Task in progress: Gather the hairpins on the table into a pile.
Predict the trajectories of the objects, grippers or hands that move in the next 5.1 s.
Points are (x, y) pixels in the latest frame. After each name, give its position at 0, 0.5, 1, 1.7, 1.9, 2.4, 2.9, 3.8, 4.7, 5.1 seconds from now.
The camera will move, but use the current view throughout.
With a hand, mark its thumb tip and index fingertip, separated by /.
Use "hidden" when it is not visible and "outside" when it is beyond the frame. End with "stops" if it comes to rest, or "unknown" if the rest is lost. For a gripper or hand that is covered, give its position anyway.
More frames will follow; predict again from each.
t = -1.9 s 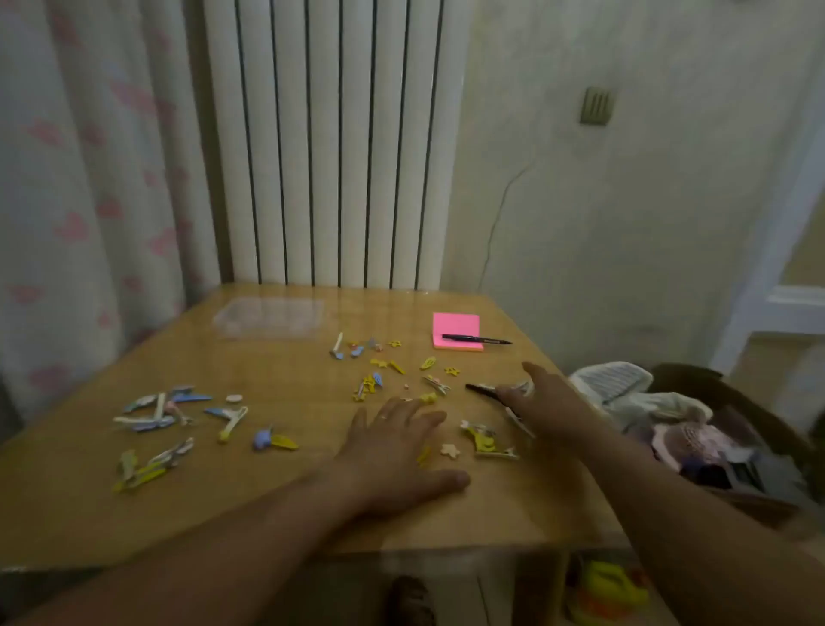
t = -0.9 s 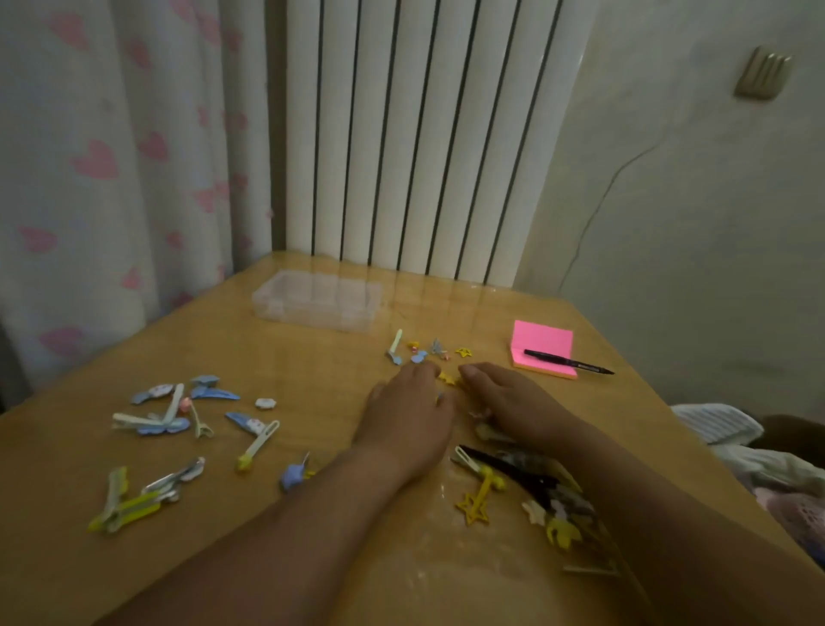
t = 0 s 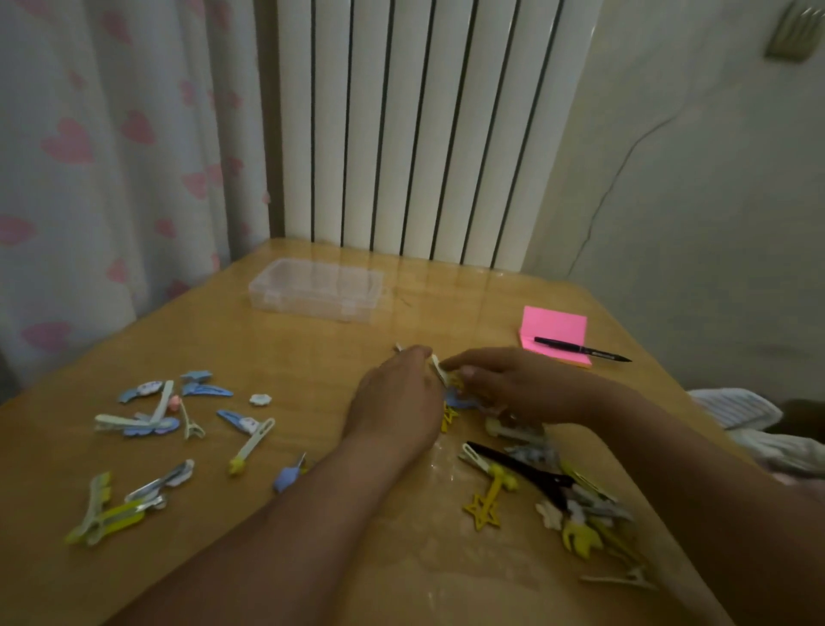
long black hair clip: (526, 474) (526, 474) (526, 474) (505, 490) (489, 501) stops
periwinkle flower hairpin: (286, 479) (286, 479) (286, 479) hidden hidden hidden hidden (293, 480) (313, 488) (335, 491)
white cloud hairpin: (165, 480) (165, 480) (165, 480) (165, 480) (165, 480) (165, 480) (165, 480) (165, 480) (165, 480) (306, 513)
left hand: (427, 375)/(429, 347) (396, 362)/(395, 325) (445, 377)/(455, 360) (453, 375)/(453, 352) (453, 380)/(455, 360) (451, 371)/(461, 374) (403, 376)/(420, 370) (324, 390)/(338, 395) (232, 390)/(273, 382) (352, 399)/(353, 408)
right hand: (464, 371)/(444, 368) (418, 364)/(404, 356) (474, 390)/(459, 384) (539, 420)/(536, 399) (544, 417)/(534, 402) (546, 413)/(528, 415) (552, 412)/(530, 410) (503, 407)/(492, 395) (533, 398)/(505, 416) (547, 398)/(512, 423)

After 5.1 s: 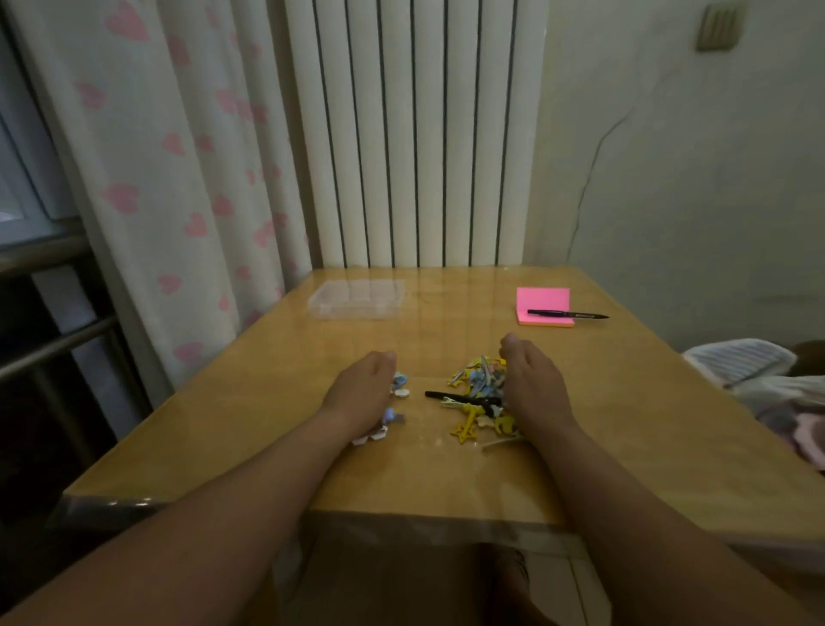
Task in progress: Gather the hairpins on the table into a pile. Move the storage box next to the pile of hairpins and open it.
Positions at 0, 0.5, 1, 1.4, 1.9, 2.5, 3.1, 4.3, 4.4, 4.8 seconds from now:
clear plastic storage box: (357, 298) (357, 298) (357, 298) (357, 298) (357, 298) (357, 298) (357, 298) (409, 310) (432, 321) (452, 334)
long black hair clip: (465, 399) (483, 401) (478, 402) (472, 401) (461, 397) (457, 403) stops
yellow open star hairpin: (464, 430) (467, 429) hidden hidden hidden (459, 446) stops
periwinkle flower hairpin: (388, 416) (455, 409) hidden hidden hidden (451, 419) stops
white cloud hairpin: (371, 435) (448, 429) hidden hidden hidden (442, 427) stops
long pale green hairpin: (503, 443) (506, 440) (513, 426) (507, 430) (500, 436) stops
left hand: (390, 355)/(392, 367) (481, 367)/(461, 339) (508, 427)/(475, 346) (508, 427)/(472, 358) (488, 389)/(466, 352) (451, 345)/(460, 353) (440, 337)/(459, 351) (370, 303)/(367, 306) (390, 310)/(386, 310) (397, 328)/(402, 347)
right hand: (516, 336)/(500, 360) (538, 320)/(515, 333) (477, 338)/(462, 366) (483, 349)/(474, 362) (490, 338)/(471, 356) (473, 341)/(458, 355) (493, 331)/(469, 341) (448, 299)/(453, 308) (472, 312)/(479, 317) (490, 335)/(514, 324)

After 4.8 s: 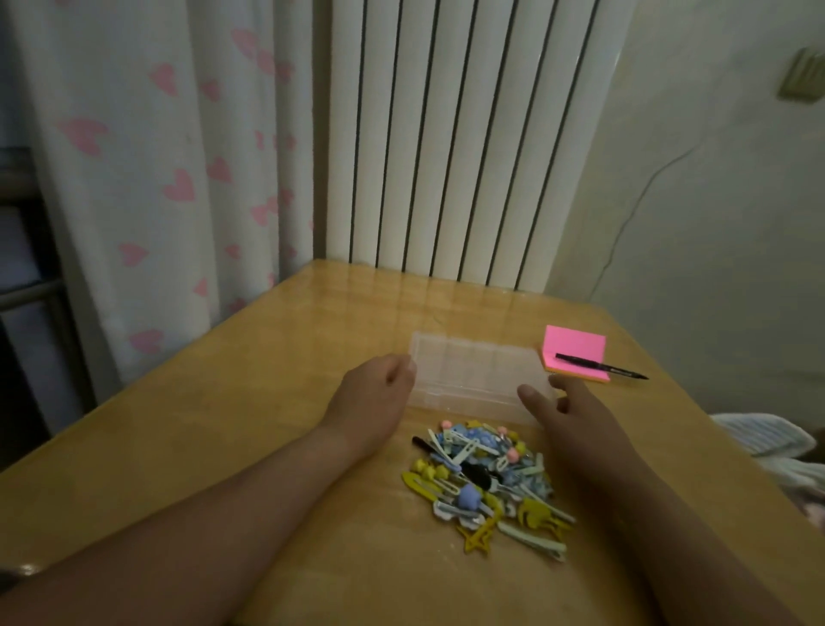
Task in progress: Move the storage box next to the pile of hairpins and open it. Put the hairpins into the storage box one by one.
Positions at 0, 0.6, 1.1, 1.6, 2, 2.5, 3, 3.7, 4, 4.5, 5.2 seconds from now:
small light blue hairpin: hidden hidden hidden hidden hidden hidden (506, 423) (453, 334) (427, 357) (433, 364) (433, 364)
left hand: (410, 359)/(411, 382) (451, 391)/(418, 341) (464, 276)/(422, 310) (420, 323)/(410, 314) (403, 337)/(403, 337) (421, 363)/(408, 357) (427, 364)/(414, 356) (424, 365)/(416, 365) stops
right hand: (522, 387)/(548, 374) (518, 424)/(545, 384) (538, 383)/(547, 378) (550, 383)/(546, 380) (555, 379)/(559, 378) (497, 439)/(503, 446) (513, 416)/(510, 416) (452, 323)/(457, 323) (422, 354)/(435, 356) (497, 352)/(499, 363) (466, 451)/(461, 436)

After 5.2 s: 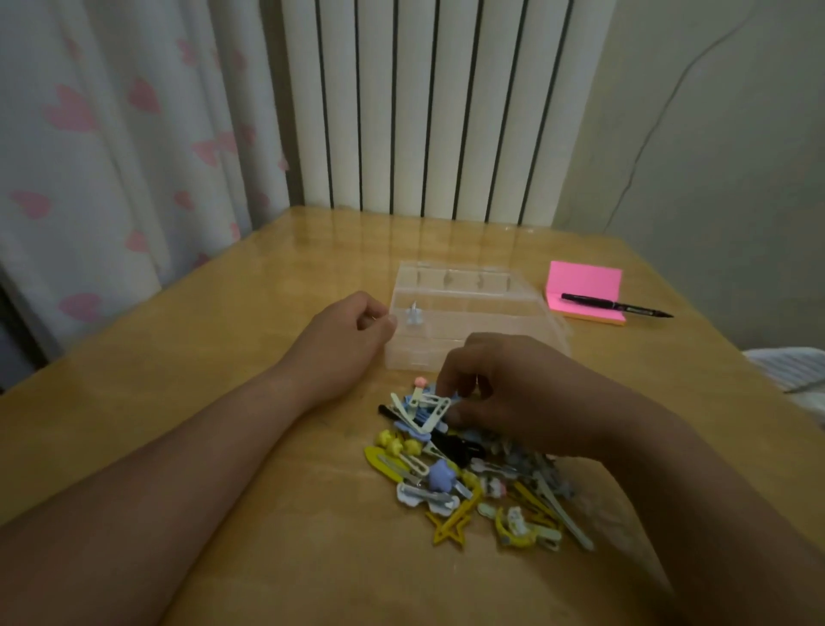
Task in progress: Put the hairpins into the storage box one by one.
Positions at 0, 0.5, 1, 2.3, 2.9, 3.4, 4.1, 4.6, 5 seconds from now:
slim cream hairpin: (438, 413) (463, 317) (411, 290) (401, 313) stops
cream hairpin with blue decoration: hidden (387, 415) (387, 415) (367, 384) (397, 361) (428, 282) (422, 315) stops
cream hairpin with pink ball: (419, 390) (419, 390) (419, 390) (419, 390) (419, 390) (419, 390) (419, 390) (413, 399) (400, 390)
right hand: (443, 416)/(437, 398) (462, 332)/(468, 339) (411, 301)/(419, 295) (370, 382)/(381, 390) (397, 353)/(392, 353) (423, 266)/(436, 256) (444, 282)/(444, 288) (424, 394)/(392, 383) (403, 395)/(392, 385)

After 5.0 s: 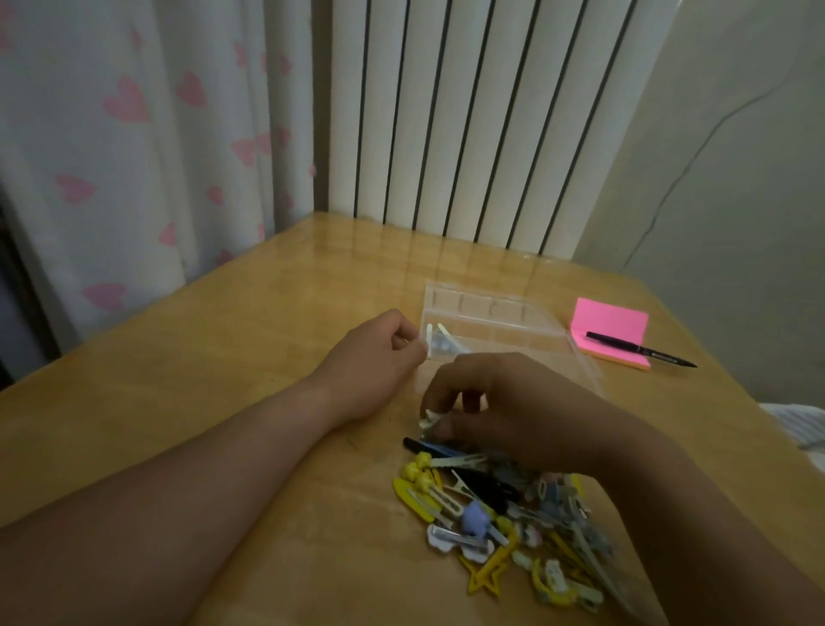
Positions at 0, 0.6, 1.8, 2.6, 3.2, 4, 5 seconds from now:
cream hairpin with pink ball: (432, 419) (451, 307) (435, 340) stops
small lavender metal hairpin: hidden hidden hidden (453, 393) (472, 344) (465, 349) (465, 349)
blue snap clip: hidden (447, 421) (447, 421) (447, 421) (447, 421) (447, 421) (506, 303)
right hand: (436, 426)/(425, 414) (449, 302)/(453, 301) (462, 365)/(460, 363) (450, 391)/(451, 394) (471, 337)/(480, 340) (502, 331)/(502, 338) (507, 287)/(509, 309)

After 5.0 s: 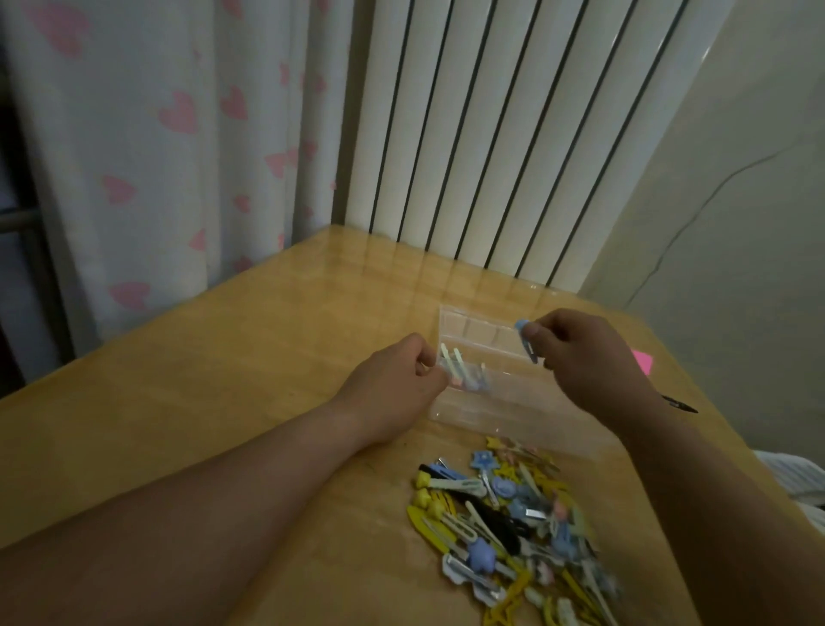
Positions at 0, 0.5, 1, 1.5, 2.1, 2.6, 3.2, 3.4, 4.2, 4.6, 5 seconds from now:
blue snap clip: (526, 338) (488, 374) stops
small pale green hairpin: hidden hidden hidden (521, 471) (555, 360) (505, 370) (502, 379) stops
small cream decorated hairpin: hidden hidden hidden hidden hidden hidden (526, 451) (526, 451) (523, 452) (569, 364) (516, 366)
left hand: (446, 368)/(436, 369) (448, 367)/(435, 369) (443, 366)/(436, 368) (442, 365)/(438, 366) (443, 367)/(439, 367) (447, 365)/(437, 368) (444, 364)/(437, 367) (443, 361)/(438, 354) (456, 370)/(460, 363) (452, 371)/(455, 370) (456, 371)/(456, 372)
right hand: (528, 323)/(527, 343) (484, 363)/(502, 376) (543, 364)/(543, 378) (517, 469)/(515, 463) (550, 352)/(560, 330) (502, 371)/(505, 363) (553, 351)/(554, 360) (557, 366)/(560, 372) (536, 448)/(541, 448) (563, 388)/(566, 384) (524, 375)/(536, 386)

